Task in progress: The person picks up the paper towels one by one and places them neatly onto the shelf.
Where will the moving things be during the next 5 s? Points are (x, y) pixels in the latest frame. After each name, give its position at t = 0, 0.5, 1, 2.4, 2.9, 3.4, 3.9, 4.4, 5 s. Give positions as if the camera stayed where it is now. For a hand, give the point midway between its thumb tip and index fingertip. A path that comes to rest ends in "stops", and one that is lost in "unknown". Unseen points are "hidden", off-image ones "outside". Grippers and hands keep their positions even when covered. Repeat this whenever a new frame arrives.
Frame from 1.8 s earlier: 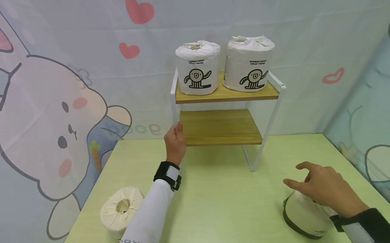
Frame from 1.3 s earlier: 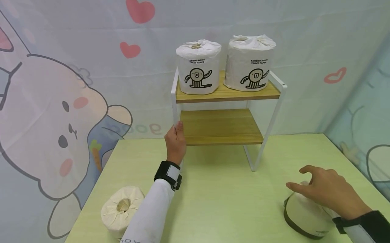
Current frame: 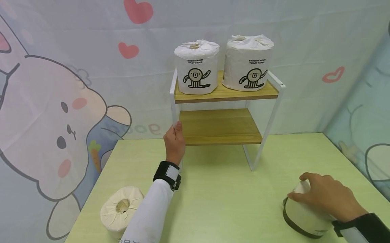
cream paper roll with brown band: (307, 212) (307, 211) (307, 210) (300, 195) (298, 191) (294, 186) (292, 186) (290, 182) (283, 176)
right hand: (293, 181) (295, 182) (296, 180) (293, 168) (292, 166) (287, 162) (286, 161) (286, 159) (281, 155)

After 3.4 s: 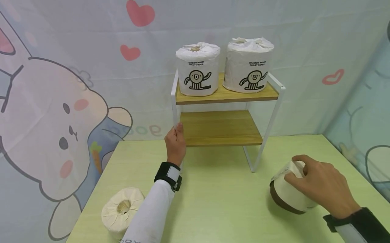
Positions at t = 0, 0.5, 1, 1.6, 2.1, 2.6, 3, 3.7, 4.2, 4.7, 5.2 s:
cream paper roll with brown band: (294, 188) (292, 187) (291, 184) (284, 177) (282, 173) (281, 171) (279, 169) (275, 165) (273, 162) (268, 158) (264, 153)
right hand: (288, 164) (286, 163) (286, 160) (282, 156) (281, 155) (279, 153) (277, 152) (273, 150) (270, 149) (266, 146) (263, 144)

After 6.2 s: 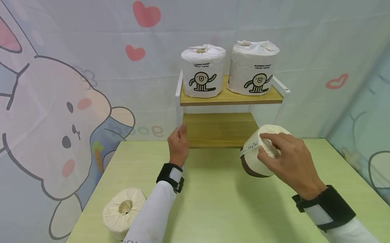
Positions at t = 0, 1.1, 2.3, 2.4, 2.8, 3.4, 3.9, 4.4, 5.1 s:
cream paper roll with brown band: (264, 151) (259, 143) (257, 142) (257, 141) (255, 139) (251, 133) (251, 133) (250, 131) (246, 123)
right hand: (262, 142) (254, 135) (250, 143) (250, 141) (250, 136) (246, 128) (255, 134) (254, 130) (250, 119)

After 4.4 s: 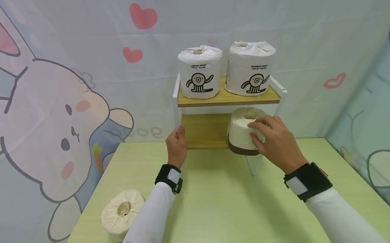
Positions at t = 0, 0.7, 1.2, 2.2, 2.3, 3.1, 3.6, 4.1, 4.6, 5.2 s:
cream paper roll with brown band: (248, 131) (244, 124) stops
right hand: (252, 130) (248, 120) (253, 117) (249, 116) (250, 118) (243, 118) stops

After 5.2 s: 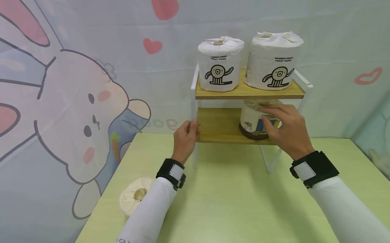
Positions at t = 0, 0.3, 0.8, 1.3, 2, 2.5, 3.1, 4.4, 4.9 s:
left hand: (203, 123) (200, 122) (194, 125) (190, 128) (186, 133) (181, 139) (177, 146) (169, 162) (167, 168)
right hand: (263, 115) (266, 116) (271, 117) (276, 117) (283, 115) (286, 116) (289, 115) (291, 113) (293, 112)

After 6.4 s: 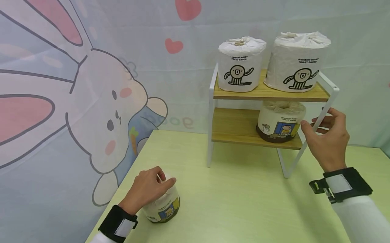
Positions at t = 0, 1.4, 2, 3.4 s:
cream paper roll with brown band: (159, 199) (159, 198) (160, 197) (176, 186)
left hand: (177, 176) (178, 185) (176, 183) (187, 172)

